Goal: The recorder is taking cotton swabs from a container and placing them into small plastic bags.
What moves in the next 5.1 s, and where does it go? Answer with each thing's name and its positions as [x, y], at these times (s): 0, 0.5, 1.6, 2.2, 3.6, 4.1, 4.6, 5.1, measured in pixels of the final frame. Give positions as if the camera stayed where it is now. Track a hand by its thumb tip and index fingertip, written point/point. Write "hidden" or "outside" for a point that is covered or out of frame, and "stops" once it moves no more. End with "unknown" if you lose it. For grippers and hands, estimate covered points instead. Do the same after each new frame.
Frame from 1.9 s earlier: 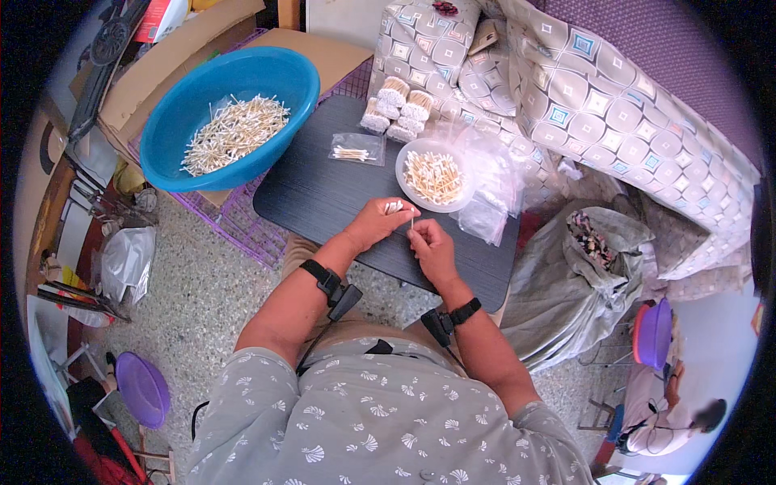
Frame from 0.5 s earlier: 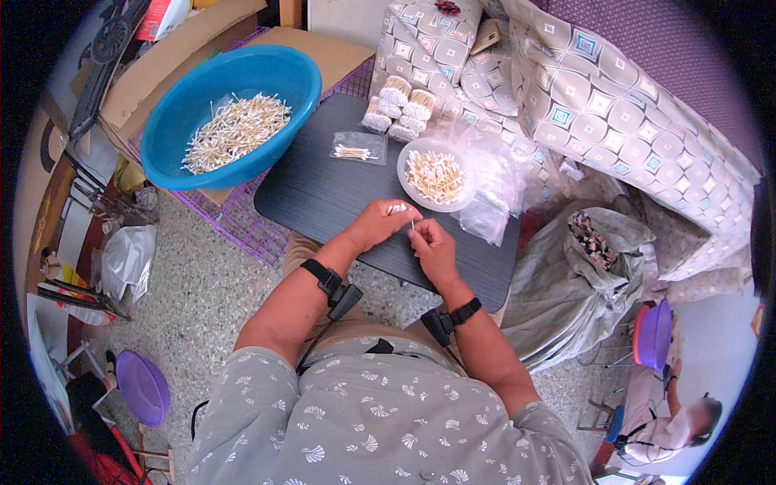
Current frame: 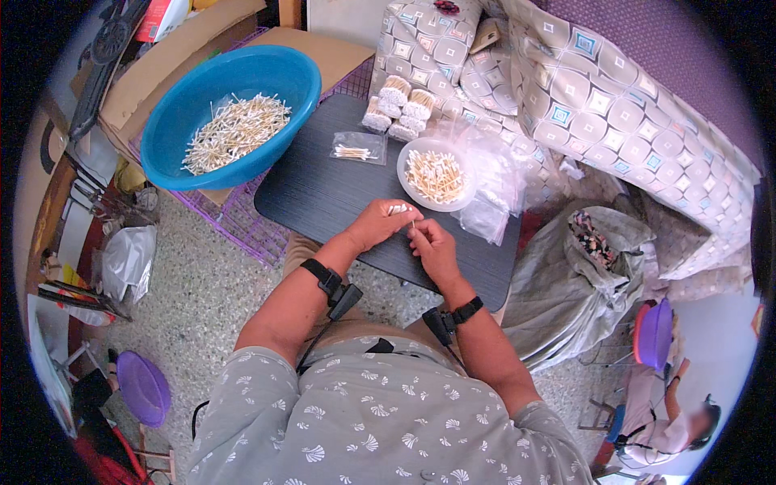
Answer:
bunch of cotton swabs: [398, 209] [398, 209] [378, 193] [373, 189] [382, 188] [394, 192] [398, 200] [405, 213]
single cotton swab: [413, 224] [410, 224] [394, 215] hidden hidden hidden hidden hidden
single cotton swab: hidden hidden hidden hidden [455, 191] [421, 206] [423, 211] [438, 216]
left hand: [415, 213]/[419, 220] [414, 217]/[417, 221] [392, 193]/[396, 208] [382, 185]/[387, 202] [400, 192]/[406, 198] [417, 198]/[423, 197] [421, 208]/[426, 207] [424, 224]/[421, 228]
right hand: [412, 231]/[410, 231] [411, 229]/[412, 231] [408, 226]/[409, 223] [410, 229]/[409, 226] [453, 191]/[451, 188] [429, 215]/[420, 212] [427, 220]/[427, 219] [434, 219]/[431, 215]

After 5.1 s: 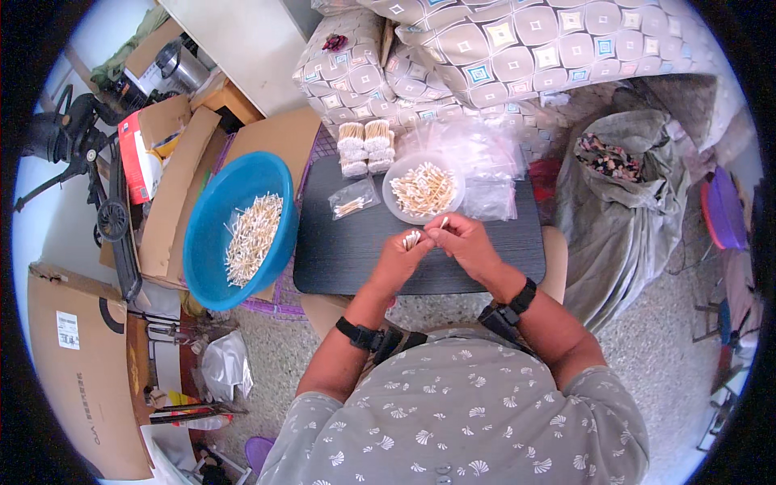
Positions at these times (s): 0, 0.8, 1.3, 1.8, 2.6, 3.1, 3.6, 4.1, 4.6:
bunch of cotton swabs: [411, 239] [407, 234] [414, 234] [428, 249] [434, 257] stops
single cotton swab: [439, 227] [429, 242] hidden hidden hidden hidden hidden hidden hidden
left hand: [431, 239]/[432, 243] [429, 234]/[436, 229] [430, 233]/[437, 239] [435, 234]/[440, 250] [448, 264]/[447, 253] [437, 260]/[440, 269] [431, 249]/[436, 258] [419, 227]/[424, 230] [365, 227]/[361, 218]
right hand: [434, 233]/[431, 230] [430, 250]/[431, 250] [430, 252]/[433, 252] [443, 223]/[427, 218] [434, 264]/[429, 250] [439, 248]/[439, 246] [443, 248]/[442, 248] [451, 250]/[450, 250] [449, 252]/[449, 253]

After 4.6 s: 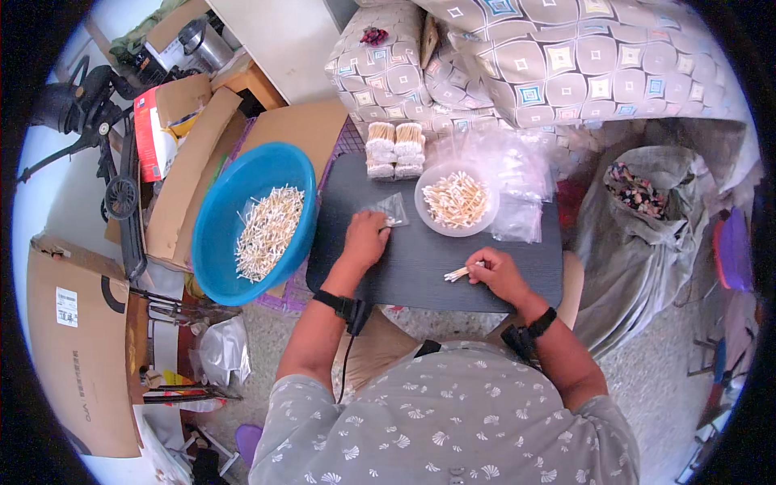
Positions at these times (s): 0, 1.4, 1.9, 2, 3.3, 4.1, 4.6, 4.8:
small clear plastic bag with swabs: [387, 212] [401, 260] [398, 259] [400, 259] [413, 272] stops
bunch of cotton swabs: [461, 272] [458, 268] [450, 269] [451, 270] [444, 253] [446, 257] [464, 270] [463, 270]
left hand: [387, 231]/[383, 221] [404, 240]/[406, 237] [404, 231]/[406, 229] [404, 231]/[405, 229] [414, 258]/[416, 252] [414, 262]/[424, 256] [431, 266]/[431, 264] [431, 262]/[427, 261]
right hand: [470, 267]/[470, 267] [467, 264]/[466, 263] [459, 265]/[458, 264] [459, 266]/[458, 264] [451, 252]/[452, 248] [453, 256]/[454, 253] [472, 267]/[473, 266] [471, 266]/[471, 266]

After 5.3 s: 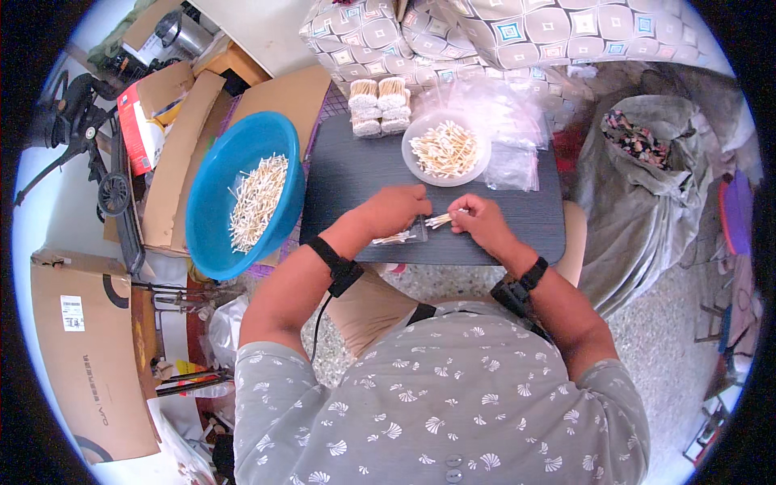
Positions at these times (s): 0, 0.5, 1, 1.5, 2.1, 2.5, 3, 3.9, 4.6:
small clear plastic bag with swabs: [404, 233] [402, 233] [402, 232] [403, 234] [414, 226] [417, 219] [418, 217] [411, 213] [377, 190]
bunch of cotton swabs: [443, 218] [442, 216] [434, 213] [430, 217] [431, 210] [430, 208] [424, 210] [412, 211] [377, 190]
left hand: [418, 217]/[421, 214] [418, 215]/[415, 212] [411, 217]/[409, 211] [410, 221]/[412, 214] [413, 213]/[414, 209] [418, 210]/[418, 203] [413, 208]/[411, 203] [407, 205]/[404, 200] [374, 174]/[370, 171]
right hand: [453, 213]/[453, 213] [453, 212]/[452, 212] [443, 205]/[443, 206] [438, 213]/[440, 209] [439, 207]/[439, 203] [438, 209]/[436, 202] [440, 216]/[431, 187] [439, 228]/[425, 193] [463, 221]/[450, 204]

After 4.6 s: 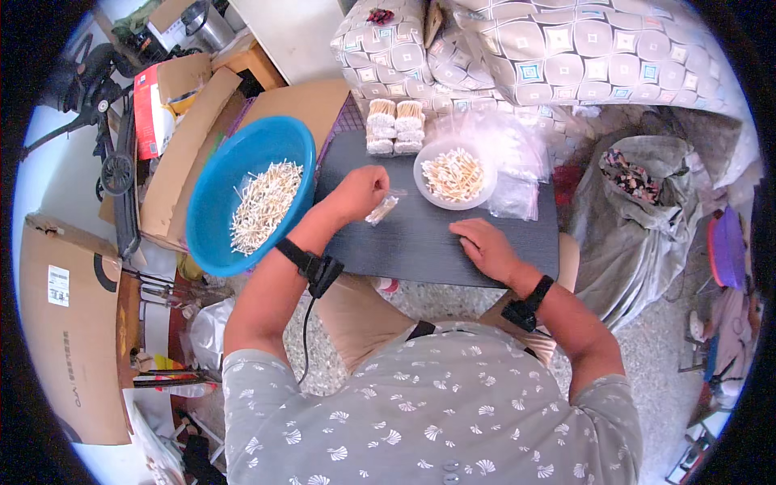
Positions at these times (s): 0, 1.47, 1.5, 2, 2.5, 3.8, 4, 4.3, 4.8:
small clear plastic bag with swabs: [384, 207] hidden hidden hidden [377, 191] stops
bunch of cotton swabs: [384, 207] hidden hidden hidden [378, 193] stops
single cotton swab: hidden hidden hidden [424, 165] [444, 190] [442, 210] [455, 211] [457, 211] [447, 212]
left hand: [384, 191]/[381, 188] [418, 166]/[419, 162] [419, 166]/[420, 161] [417, 168]/[418, 156] [425, 195]/[424, 189] [438, 211]/[448, 207] [440, 214]/[446, 209] [455, 225]/[458, 224] [436, 209]/[448, 208]
right hand: [465, 244]/[454, 227] [470, 242]/[464, 231] [470, 242]/[464, 231] [468, 240]/[465, 230] [473, 199]/[463, 198] [448, 223]/[451, 222] [457, 216]/[462, 214] [460, 217]/[462, 214] [453, 226]/[458, 225]

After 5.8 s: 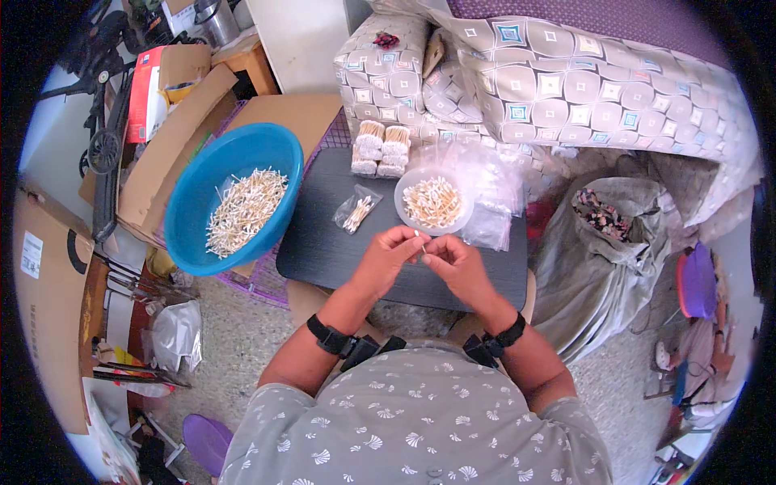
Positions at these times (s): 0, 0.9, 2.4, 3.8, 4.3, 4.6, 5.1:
single cotton swab: [421, 240] [397, 243] hidden [403, 225] [403, 230] stops
left hand: [417, 238]/[423, 240] [398, 245]/[397, 243] [401, 195]/[422, 200] [414, 227]/[422, 237] [420, 236]/[424, 235] [420, 231]/[432, 234] [419, 236]/[430, 239]
right hand: [425, 259]/[429, 255] [425, 205]/[422, 191] [426, 225]/[417, 228] [440, 241]/[441, 239] [433, 245]/[435, 245] [426, 254]/[429, 254] [425, 258]/[427, 258]

